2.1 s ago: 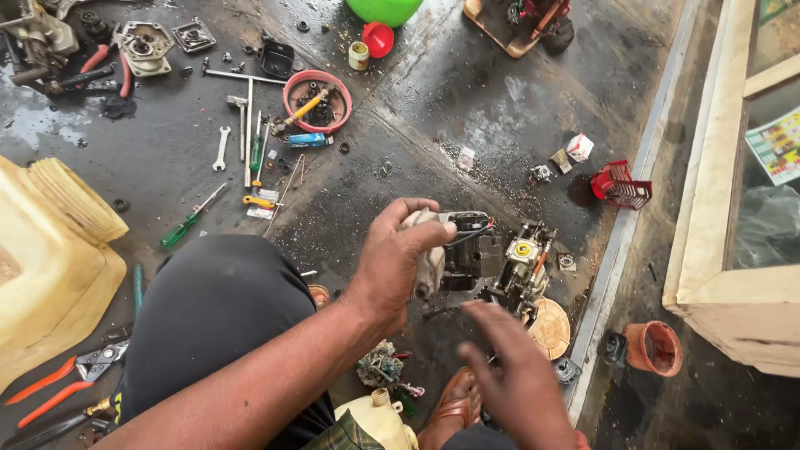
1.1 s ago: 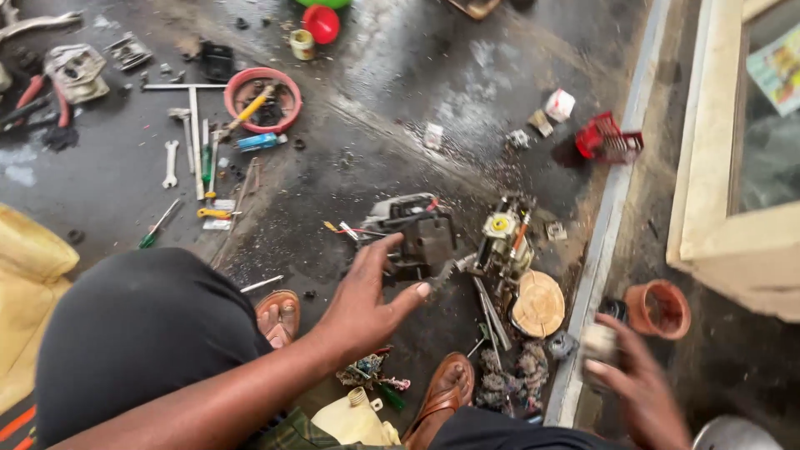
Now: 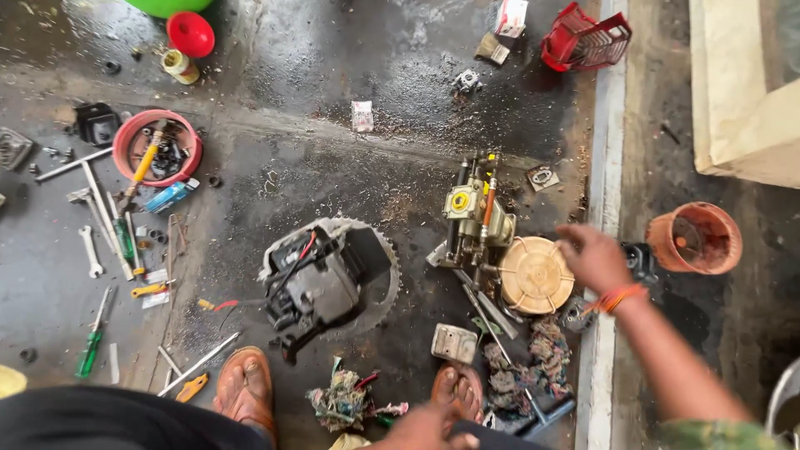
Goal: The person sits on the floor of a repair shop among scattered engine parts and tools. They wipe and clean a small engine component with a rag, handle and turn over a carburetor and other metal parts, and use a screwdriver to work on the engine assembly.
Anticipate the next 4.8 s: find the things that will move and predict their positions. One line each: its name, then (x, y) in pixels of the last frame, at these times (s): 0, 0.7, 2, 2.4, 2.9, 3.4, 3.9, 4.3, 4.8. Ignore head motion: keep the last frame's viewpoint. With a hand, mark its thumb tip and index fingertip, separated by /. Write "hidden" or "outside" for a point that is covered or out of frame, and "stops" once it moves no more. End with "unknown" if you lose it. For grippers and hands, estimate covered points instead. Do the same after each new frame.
square metal plate with oval opening: (541, 177) hidden (343, 306) (356, 292) hidden hidden hidden hidden hidden
dirty multicolored rag: (342, 400) hidden hidden (411, 372) (363, 392) (368, 344) (353, 390) (367, 317) (335, 406)
left hand: (463, 438)/(448, 393) (468, 358)/(456, 334) (5, 439)/outside (25, 419)/(141, 415) (194, 436)/(310, 425) (261, 415)/outside (201, 417)/(297, 405) (233, 410)/(305, 397) (169, 415)/(291, 392)
right hand: (559, 245)/(558, 229) (542, 179)/(546, 183) (323, 422)/(309, 413) outside/(333, 428) outside/(234, 449) (305, 429)/(272, 402) outside/(227, 434) (317, 387)/(290, 358) outside

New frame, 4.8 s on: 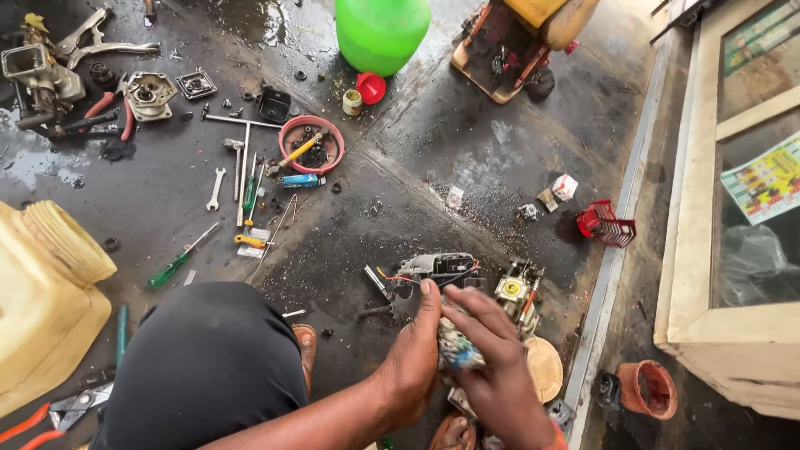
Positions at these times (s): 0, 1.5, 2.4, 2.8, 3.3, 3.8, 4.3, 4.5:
dirty multicolored rag: (456, 345) (469, 323) (448, 340) (448, 412) (473, 330) (495, 324) (470, 346) (467, 352)
left hand: (420, 283)/(474, 306) (439, 301)/(467, 323) (414, 277)/(481, 304) (369, 241)/(441, 278) (422, 284)/(482, 309) (459, 309)/(497, 343) (449, 291)/(486, 328) (457, 304)/(477, 334)
right hand: (464, 346)/(455, 300) (459, 312)/(462, 291) (451, 386)/(430, 338) (446, 423)/(433, 397) (467, 351)/(487, 300) (501, 321)/(504, 303) (455, 388)/(471, 325) (487, 372)/(465, 330)

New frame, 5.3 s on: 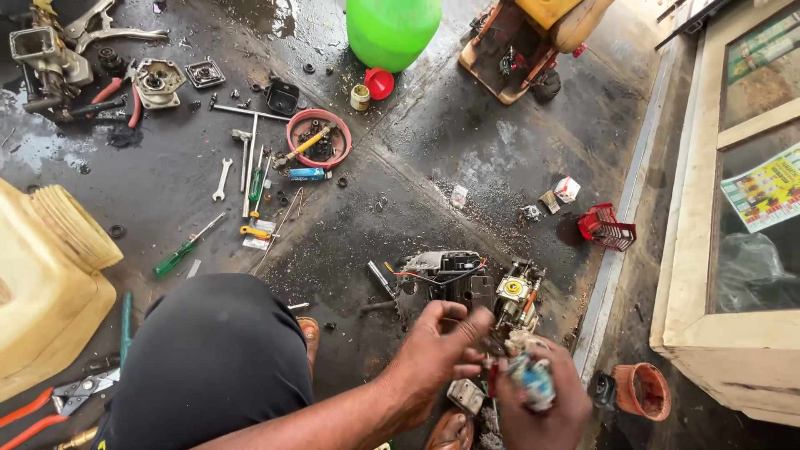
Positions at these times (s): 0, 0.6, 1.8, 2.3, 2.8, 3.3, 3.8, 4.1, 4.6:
dirty multicolored rag: (528, 371) (459, 342) (458, 375) (517, 353) (495, 313) (459, 332) (455, 341) (457, 371) (593, 430)
left hand: (485, 316)/(474, 316) (440, 293)/(494, 296) (426, 265)/(499, 289) (443, 277)/(497, 306) (455, 297)/(485, 317) (431, 271)/(497, 297) (430, 274)/(499, 328) (449, 290)/(504, 338) (451, 264)/(494, 299)
right hand: (498, 360)/(517, 345) (468, 356)/(469, 302) (476, 397)/(460, 370) (513, 375)/(524, 336) (491, 319)/(501, 299) (453, 386)/(457, 321) (466, 374)/(455, 346) (460, 397)/(461, 390) (592, 416)/(567, 384)

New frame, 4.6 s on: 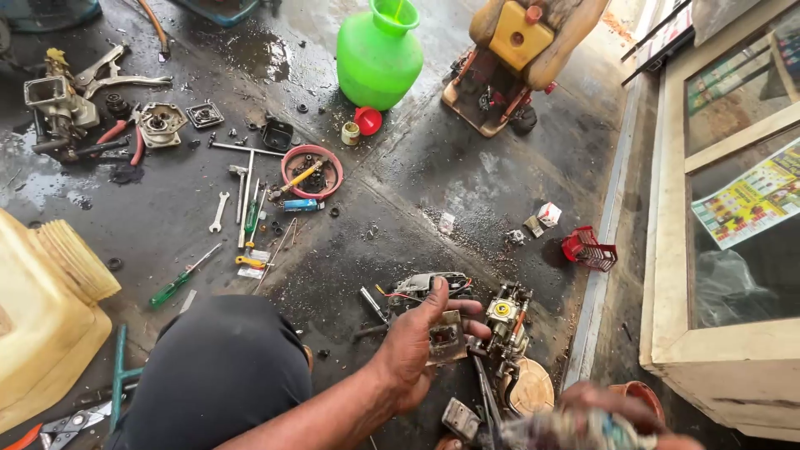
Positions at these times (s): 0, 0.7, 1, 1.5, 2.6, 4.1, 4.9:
square metal plate with oval opening: (444, 337) (454, 374) (468, 378) (446, 363) (447, 343) (435, 350) hidden
dirty multicolored rag: (578, 431) (495, 364) (506, 345) (519, 361) (476, 363) (431, 408) (463, 379)
left hand: (436, 278)/(478, 310) (472, 335)/(493, 353) (469, 331)/(493, 347) (444, 310)/(472, 346) (441, 297)/(472, 329) (416, 298)/(455, 304) (425, 306)/(484, 337)
right hand: (576, 418)/(551, 389) (474, 370)/(495, 326) (503, 340)/(502, 314) (511, 355)/(518, 327) (452, 382)/(477, 333) (454, 424)/(428, 394) (445, 387)/(460, 345)

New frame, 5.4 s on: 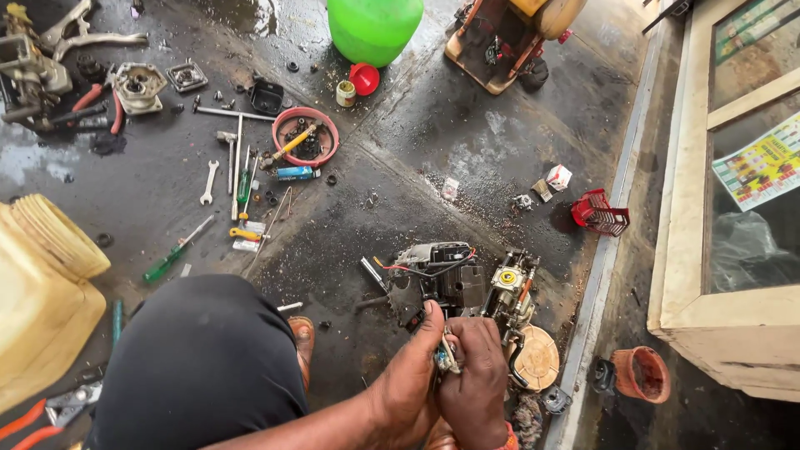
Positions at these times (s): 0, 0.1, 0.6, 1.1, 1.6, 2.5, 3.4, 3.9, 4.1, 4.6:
dirty multicolored rag: (448, 355) (447, 354) (518, 341) (470, 360) (478, 345) (471, 358) (463, 358) (480, 341) (473, 368) (580, 331)
left hand: (429, 304)/(485, 343) (426, 303)/(479, 339) (459, 314)/(501, 351) (438, 305)/(479, 368) (447, 311)/(481, 379) (439, 296)/(502, 320) (435, 302)/(484, 333) (450, 307)/(483, 352) (450, 309)/(496, 336) (461, 299)/(525, 350)
right hand: (456, 340)/(450, 331) (458, 334)/(454, 332) (535, 308)/(528, 303) (450, 363)/(459, 324) (473, 328)/(466, 315) (464, 350)/(468, 327) (461, 340)/(463, 334) (476, 334)/(481, 328) (470, 349)/(472, 341) (574, 312)/(581, 303)

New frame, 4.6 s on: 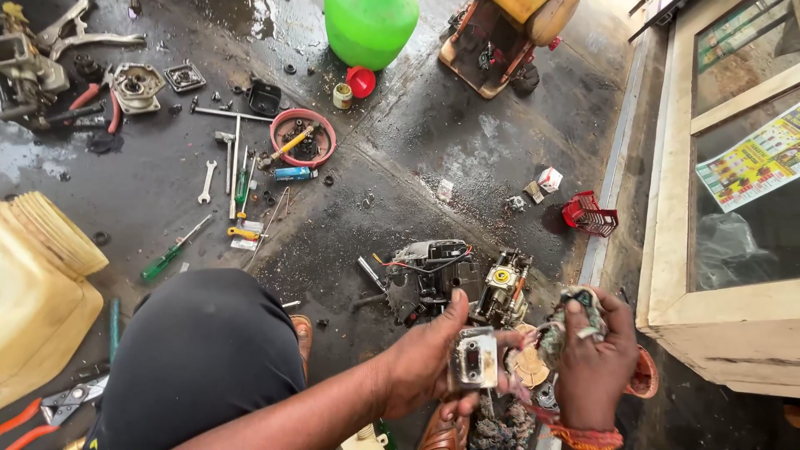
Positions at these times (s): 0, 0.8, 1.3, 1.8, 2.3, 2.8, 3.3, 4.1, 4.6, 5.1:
silver metal engine block part: hidden (456, 372) (456, 372) (456, 372) (456, 372) (456, 372) (456, 372) (473, 379) (470, 433) (465, 443)
square metal plate with oval opening: (472, 359) (462, 334) (413, 278) (446, 274) (525, 383) (482, 365) (424, 330) (429, 397) hidden hidden
dirty multicolored rag: (572, 321) (493, 339) (448, 403) (403, 375) (364, 351) stops
left hand: (458, 294)/(520, 342) (450, 284)/(456, 319) (402, 247)/(426, 266) (457, 275)/(444, 257) (496, 370)/(488, 332) (482, 353)/(480, 348) (439, 328)/(435, 314) (447, 361)/(438, 377) (477, 439)/(471, 418) (470, 445)/(465, 427)
right hand: (566, 305)/(573, 296) (476, 335)/(495, 351) (436, 395)/(451, 392) (496, 373)/(503, 336) (512, 392)/(518, 361) (484, 401)/(481, 369) (505, 366)/(501, 322) (464, 402)/(478, 368) outside outside

